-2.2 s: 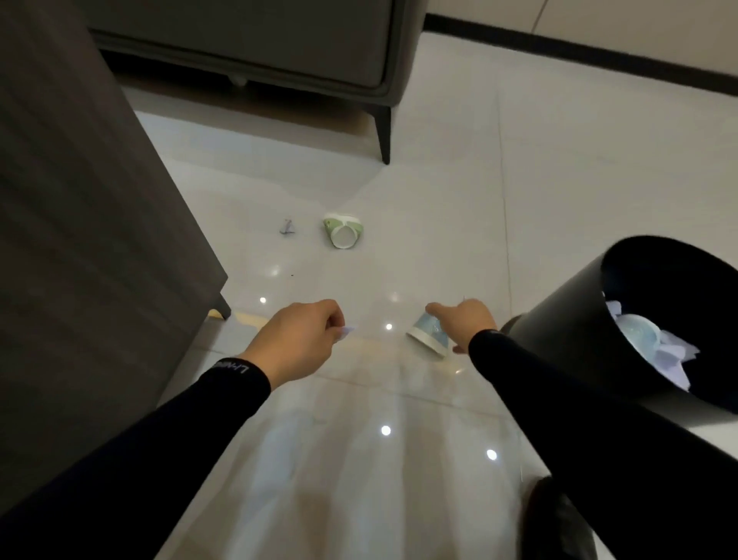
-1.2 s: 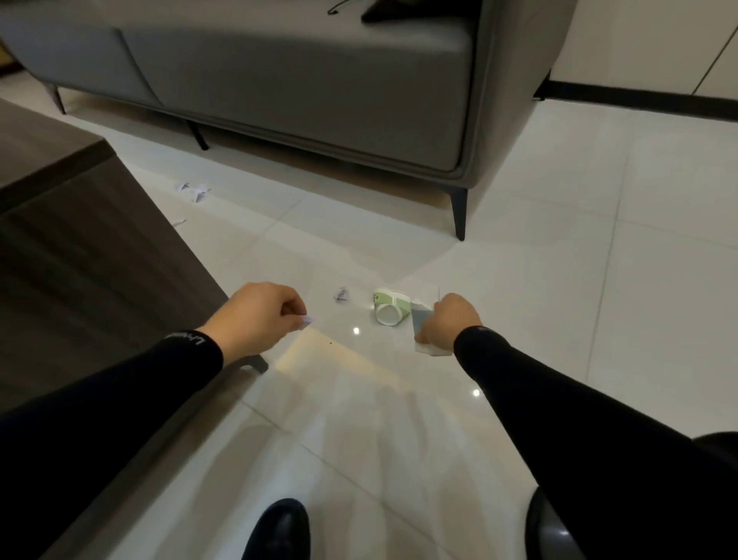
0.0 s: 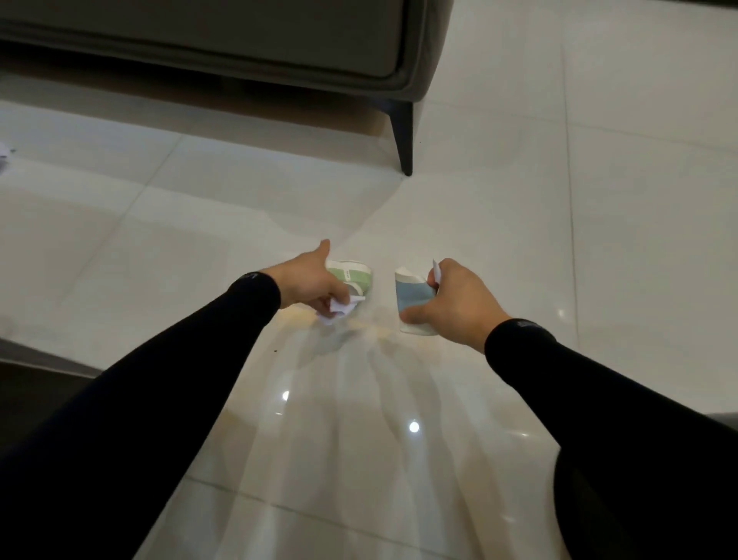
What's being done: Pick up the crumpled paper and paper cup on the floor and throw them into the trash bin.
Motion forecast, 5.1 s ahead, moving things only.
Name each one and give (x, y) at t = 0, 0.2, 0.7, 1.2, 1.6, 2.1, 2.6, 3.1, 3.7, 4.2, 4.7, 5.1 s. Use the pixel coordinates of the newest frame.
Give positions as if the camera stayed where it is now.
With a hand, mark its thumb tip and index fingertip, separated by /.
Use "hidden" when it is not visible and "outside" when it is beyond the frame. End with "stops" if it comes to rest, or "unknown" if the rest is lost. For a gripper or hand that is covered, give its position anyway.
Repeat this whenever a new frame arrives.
black trash bin: (634, 496) (634, 496) (634, 496) (634, 496) (634, 496) (707, 484) (537, 251) (429, 197) hidden hidden hidden outside
blue paper cup: (414, 300) (442, 289) (508, 264) outside outside stops
green paper cup: (351, 281) (359, 283) (419, 250) outside outside stops
white paper scrap: (344, 306) (349, 311) (488, 342) outside hidden hidden hidden hidden hidden hidden hidden hidden
white paper scrap: (436, 272) (470, 261) (547, 225) outside outside hidden hidden hidden hidden hidden hidden hidden
left hand: (342, 298)/(323, 244) (351, 305)/(349, 301) (404, 261)/(414, 249) outside outside outside (427, 42)/(464, 47) unknown
right hand: (403, 312)/(430, 293) (425, 300)/(459, 282) (487, 275)/(521, 243) outside outside outside outside unknown

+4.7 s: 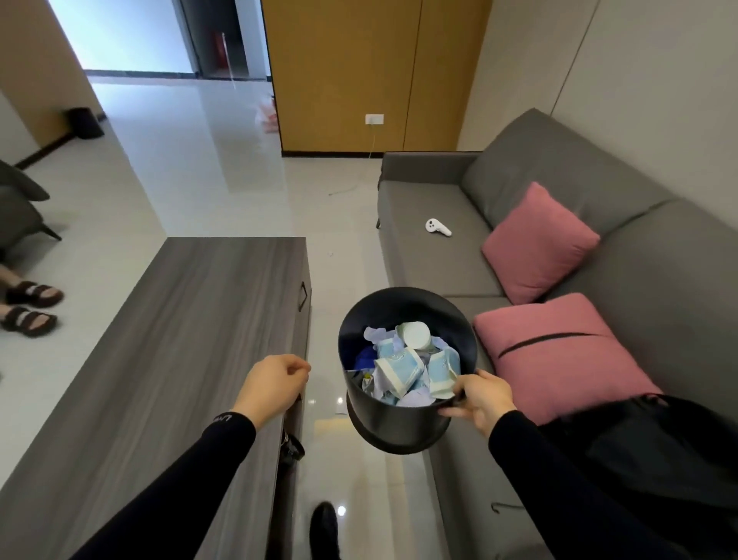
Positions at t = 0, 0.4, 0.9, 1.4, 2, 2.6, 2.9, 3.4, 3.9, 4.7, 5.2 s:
black trash bin: (405, 367) (384, 316) (368, 289) (362, 301) (351, 331) (349, 342) stops
thin paper strip: (343, 412) (343, 412) (343, 412) (343, 412) (343, 412) (343, 412) (343, 412) (345, 410) (367, 383) hidden hidden
crumpled white paper: (372, 377) (372, 377) (372, 377) (372, 377) (372, 377) (372, 377) (372, 377) (372, 377) (372, 377) (360, 330) (340, 308)
crumpled white paper pieces: (373, 397) (373, 397) (373, 397) (373, 397) (373, 397) (373, 397) (373, 397) (374, 397) (380, 391) (376, 338) (347, 313)
left hand: (304, 368)/(312, 366) (303, 311)/(312, 317) (316, 257)/(322, 261) (342, 292)/(348, 292) (332, 346)/(335, 345) (337, 354)/(341, 351) (341, 394)/(349, 394) (342, 409)/(341, 413) (365, 376)/(365, 378) (364, 327)/(362, 323) (342, 320)/(338, 318)
right hand: (456, 396)/(450, 373) (409, 310)/(409, 300) (391, 267)/(389, 261) (385, 280)/(383, 273) (368, 322)/(369, 317) (365, 328)/(373, 332) (373, 373)/(380, 374) (366, 399)/(369, 399) (378, 392)/(382, 395) (375, 338)/(375, 334) (352, 316)/(360, 317)

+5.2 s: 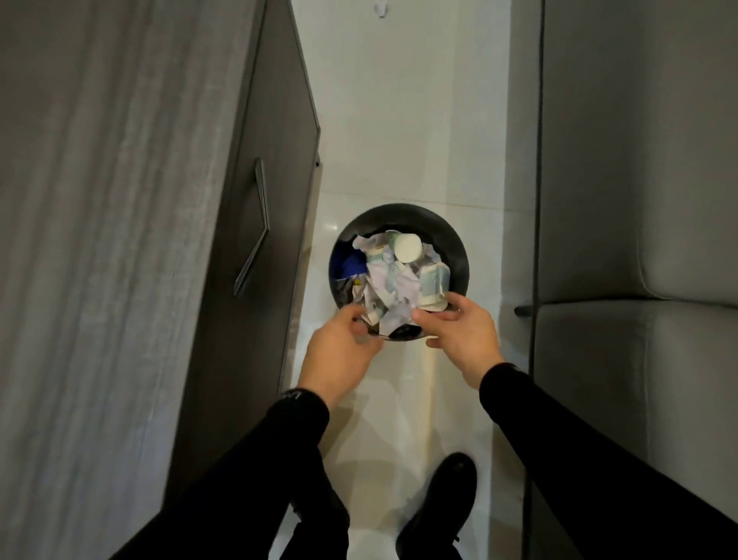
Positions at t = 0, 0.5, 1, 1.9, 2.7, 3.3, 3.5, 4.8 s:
black trash bin: (399, 271) (402, 270) (473, 296) hidden hidden hidden hidden outside
left hand: (381, 332)/(368, 305) (349, 388)/(355, 372) (357, 342)/(362, 322) unknown
right hand: (413, 310)/(435, 296) (413, 342)/(402, 332) (520, 384)/(497, 369) unknown

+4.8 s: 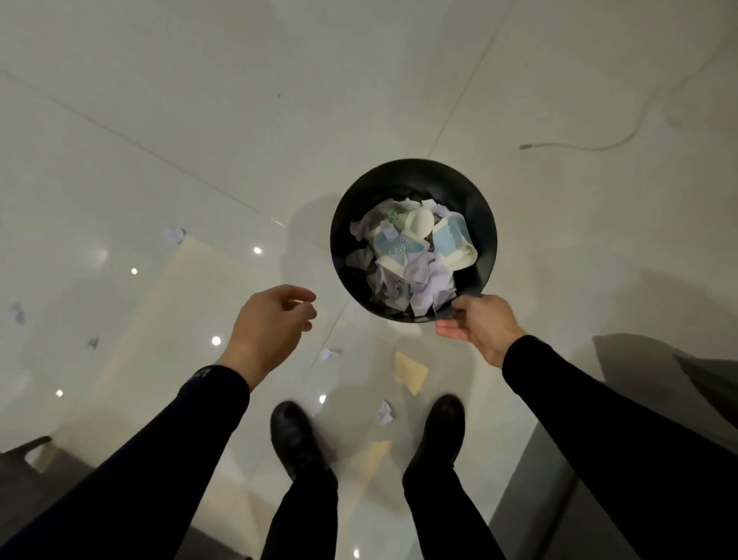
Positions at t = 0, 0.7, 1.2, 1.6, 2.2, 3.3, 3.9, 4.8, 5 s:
black trash bin: (413, 240) (404, 254) (401, 281) stops
small white paper scrap: (330, 353) (330, 353) (330, 353) (334, 359) (302, 378) hidden hidden hidden hidden
crumpled white paper wad: (385, 412) (385, 412) (389, 412) (390, 407) (334, 380) (87, 278) (138, 240) (123, 281) (88, 304)
crumpled white paper: (175, 234) (175, 234) (175, 234) (175, 234) (175, 234) (175, 234) (175, 234) (96, 267) (59, 289)
tiny crumpled paper: (93, 343) (93, 343) (93, 343) (93, 343) (93, 343) (93, 343) (93, 343) (77, 329) hidden
left hand: (305, 307)/(317, 299) (318, 311)/(325, 306) (320, 373)/(332, 360) (321, 379)/(331, 358) (304, 404)/(300, 364) outside (24, 345)/(41, 333) (61, 331)/(70, 330) (2, 314)/(11, 315)
right hand: (452, 304)/(445, 308) (428, 305)/(421, 309) (380, 415)/(378, 401) (384, 412)/(384, 397) (329, 378)/(314, 372) (15, 282)/(19, 282) (96, 239)/(107, 242) (85, 277)/(95, 277) (49, 300)/(60, 298)

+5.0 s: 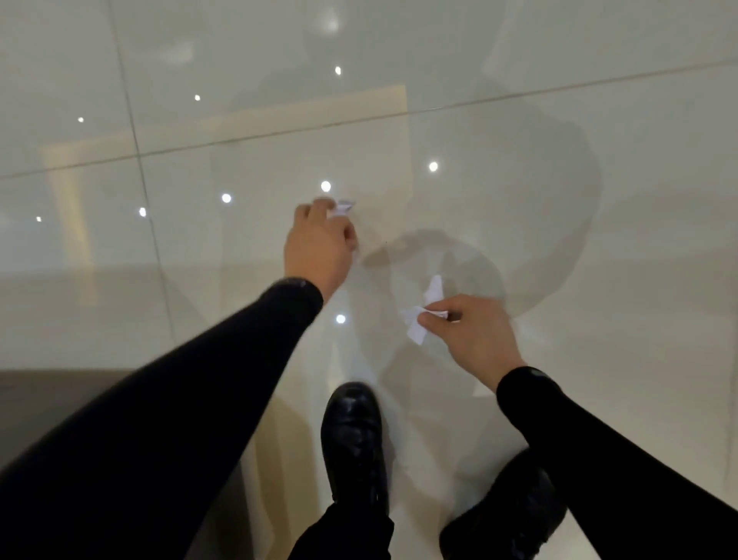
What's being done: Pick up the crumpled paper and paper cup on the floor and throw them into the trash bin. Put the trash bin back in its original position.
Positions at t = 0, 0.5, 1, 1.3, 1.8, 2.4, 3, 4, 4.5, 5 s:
crumpled white paper wad: (424, 318) (458, 347) hidden hidden hidden outside outside stops
crumpled white paper: (435, 290) (480, 327) hidden hidden hidden hidden hidden hidden hidden hidden
crumpled paper strip: (341, 209) (397, 292) hidden hidden hidden hidden hidden hidden hidden hidden
left hand: (345, 234)/(344, 236) (396, 293)/(400, 280) unknown
right hand: (423, 311)/(425, 307) (461, 345)/(451, 366) unknown

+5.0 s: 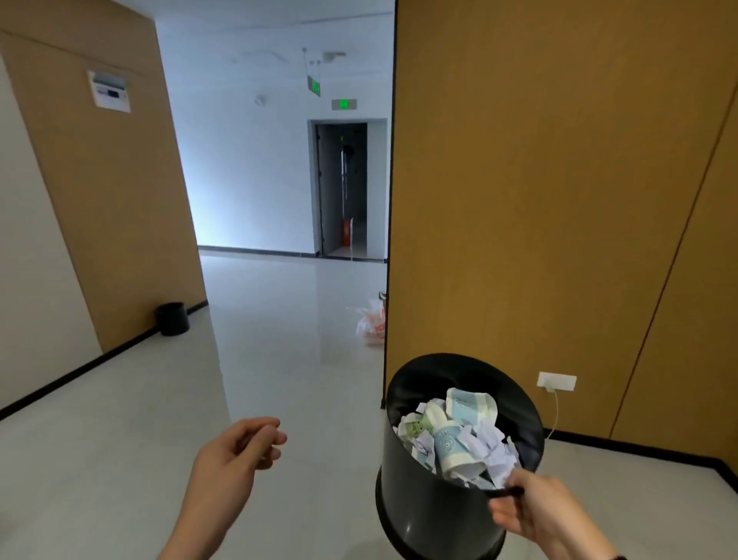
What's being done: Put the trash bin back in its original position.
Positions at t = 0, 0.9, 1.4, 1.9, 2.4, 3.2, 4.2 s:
black trash bin: (458, 460) (327, 362) (313, 317) (296, 292) (305, 283) (354, 284) (367, 351)
left hand: (268, 430)/(280, 427) (203, 318)/(208, 315) (223, 272)/(228, 271) (226, 251)/(229, 251) (254, 242)/(256, 240) (332, 242)/(333, 241) (358, 308)/(357, 307)
right hand: (504, 487)/(498, 504) (321, 344)/(316, 348) (310, 296)/(307, 298) (291, 274)/(288, 273) (297, 265)/(294, 264) (341, 270)/(339, 268) (350, 334)/(350, 338)

